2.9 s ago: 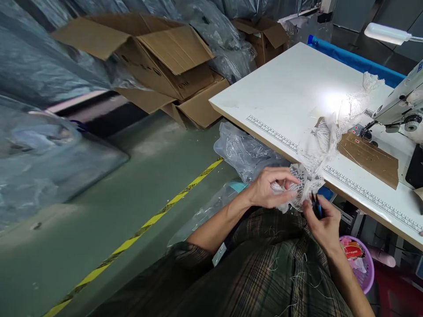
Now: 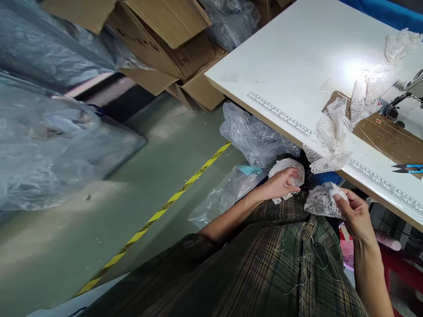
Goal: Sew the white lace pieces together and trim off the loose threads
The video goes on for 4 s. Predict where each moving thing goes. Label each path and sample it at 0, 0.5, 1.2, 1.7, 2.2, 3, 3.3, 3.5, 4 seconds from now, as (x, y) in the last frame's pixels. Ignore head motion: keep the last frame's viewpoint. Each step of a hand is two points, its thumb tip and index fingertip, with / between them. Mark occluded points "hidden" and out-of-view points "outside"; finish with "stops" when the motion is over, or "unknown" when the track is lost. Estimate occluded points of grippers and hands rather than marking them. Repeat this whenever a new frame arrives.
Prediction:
white lace piece: (326, 201) (325, 191) (304, 198) (308, 194) (310, 194) (307, 188) (305, 187) (305, 187) (295, 191)
left hand: (302, 191)/(302, 175) (291, 191)/(295, 186) (310, 195)/(302, 192) (307, 189)/(302, 189) (308, 188)/(301, 175) (305, 183)/(302, 169) (304, 181)/(300, 169) (303, 181)/(300, 168) (293, 183)/(290, 171)
right hand: (335, 193)/(329, 191) (336, 183)/(333, 182) (305, 202)/(304, 199) (311, 191)/(308, 193) (312, 190)/(318, 184) (319, 187)/(321, 181) (318, 186)/(320, 180) (317, 187)/(319, 180) (294, 191)/(294, 184)

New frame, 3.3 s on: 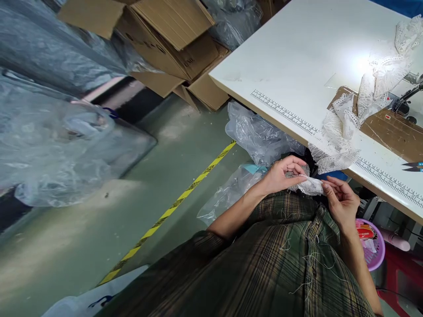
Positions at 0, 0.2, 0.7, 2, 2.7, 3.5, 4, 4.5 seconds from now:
white lace piece: (311, 186) (311, 186) (300, 190) (299, 188) (303, 187) (299, 186) (302, 187) (302, 187)
left hand: (309, 180)/(305, 167) (308, 179)/(304, 166) (298, 182)/(294, 169) (296, 180)/(297, 174) (296, 181)/(293, 182) (302, 174)/(301, 171) (301, 182)/(299, 179) (305, 182)/(301, 180)
right hand: (323, 184)/(325, 178) (322, 185)/(324, 178) (299, 189)/(298, 182) (298, 191)/(302, 184) (301, 190)/(304, 185) (306, 180)/(304, 181) stops

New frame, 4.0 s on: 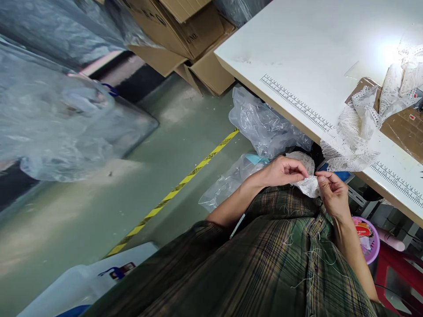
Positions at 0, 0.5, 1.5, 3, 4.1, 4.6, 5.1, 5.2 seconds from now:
blue thread snips: outside outside outside outside (340, 198) (341, 176) (320, 170) (319, 169)
chain of white lace pieces: (377, 107) (377, 107) (377, 107) (396, 100) (389, 98) (382, 90) stops
white lace piece: (309, 186) (309, 186) (312, 186) (294, 172) hidden hidden hidden hidden
white lace piece: hidden hidden hidden hidden (313, 199) (307, 194) (304, 193) (303, 193)
left hand: (309, 181)/(306, 177) (313, 182)/(308, 179) (310, 179)/(312, 163) (336, 168)/(325, 164) (325, 183)/(324, 174) (325, 188)/(318, 179) (319, 182)/(314, 180) (318, 180)/(314, 179)
right hand: (318, 176)/(313, 175) (318, 179)/(314, 178) (320, 186)/(316, 185) outside (320, 195)/(319, 199) (337, 184)/(321, 174) (321, 173)/(319, 186) (322, 172)/(319, 185)

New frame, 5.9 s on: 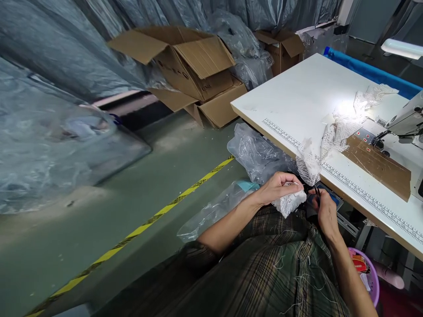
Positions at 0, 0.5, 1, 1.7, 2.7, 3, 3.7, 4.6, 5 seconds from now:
blue thread snips: (317, 193) (308, 188) (307, 187) (320, 247) (316, 205) (316, 203) (381, 195) (395, 195) (395, 195)
chain of white lace pieces: (338, 131) (338, 131) (338, 131) (338, 131) (354, 146) (351, 142) stops
white lace piece: hidden hidden hidden (311, 218) (301, 218) (300, 216) (303, 215) (318, 205) (300, 223)
left hand: (306, 191)/(302, 192) (306, 190)/(302, 193) (306, 192)/(300, 195) (305, 182)/(302, 185) (313, 210)/(310, 209) (313, 206)/(309, 207) (314, 205)/(309, 206) (298, 208)/(303, 196) (308, 214)/(310, 199)
right hand: (319, 191)/(308, 196) (310, 189)/(307, 203) (311, 188)/(307, 202) (310, 231)/(311, 239) (318, 205)/(312, 220) (318, 203)/(310, 213) (375, 198)/(377, 190) (320, 198)/(321, 199) (308, 216)/(303, 218)

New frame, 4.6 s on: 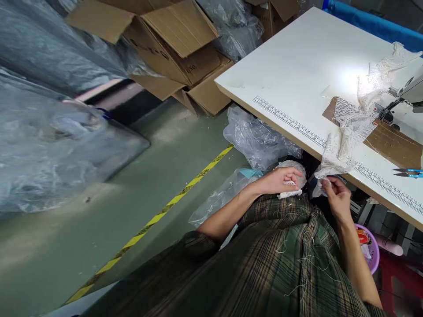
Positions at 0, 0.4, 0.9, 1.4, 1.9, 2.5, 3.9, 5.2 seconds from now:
blue thread snips: (409, 173) (409, 173) (409, 173) (409, 173) (409, 173) (409, 173) hidden (334, 213)
chain of white lace pieces: (357, 116) (357, 116) (357, 116) (357, 116) (357, 116) (357, 116) (349, 97) (339, 113)
white lace piece: (320, 187) (301, 206) (300, 203) (305, 197) (302, 192) (294, 195) hidden hidden
white lace piece: hidden hidden hidden hidden hidden hidden (290, 190) (308, 202)
left hand: (299, 191)/(304, 179) (309, 197)/(311, 182) (304, 198)/(299, 194) (310, 185)/(299, 181) (307, 181)/(301, 169) (291, 190)/(294, 176) (282, 195)/(294, 212) (315, 195)/(316, 189)
right hand: (321, 180)/(323, 181) (309, 199)/(304, 201) (306, 200)/(303, 200) (309, 188)/(313, 191) (308, 184)/(313, 183) (303, 181)/(304, 179) (364, 173)/(349, 182) (314, 209)/(317, 203)

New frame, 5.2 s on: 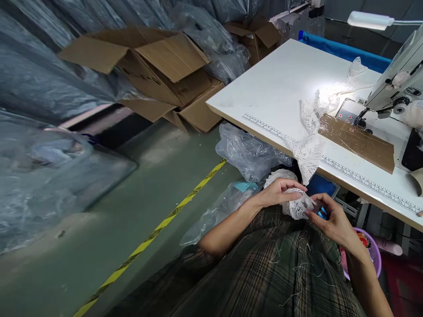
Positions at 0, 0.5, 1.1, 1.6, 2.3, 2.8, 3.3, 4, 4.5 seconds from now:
blue thread snips: (323, 212) (313, 189) (302, 188) (324, 187) (320, 190) (319, 209) (300, 179) (308, 181) (336, 190)
white lace piece: (299, 205) (290, 198) (281, 204) (281, 192) (257, 172) hidden hidden hidden hidden
white lace piece: hidden hidden hidden hidden (283, 183) (289, 202) (283, 197) (283, 197) (318, 196)
left hand: (304, 198)/(306, 193) (302, 196)/(300, 194) (299, 193)/(295, 194) (300, 177)/(297, 174) (274, 160)/(276, 159) (303, 193)/(301, 195) (300, 187)/(301, 189) (302, 188)/(300, 192) (286, 195)/(286, 181)
right hand: (304, 210)/(307, 205) (310, 192)/(303, 194) (303, 188)/(298, 197) (312, 181)/(309, 181) (301, 186)/(300, 191) (301, 203)/(297, 205) (302, 180)/(299, 194) (300, 183)/(300, 191) (322, 190)/(322, 194)

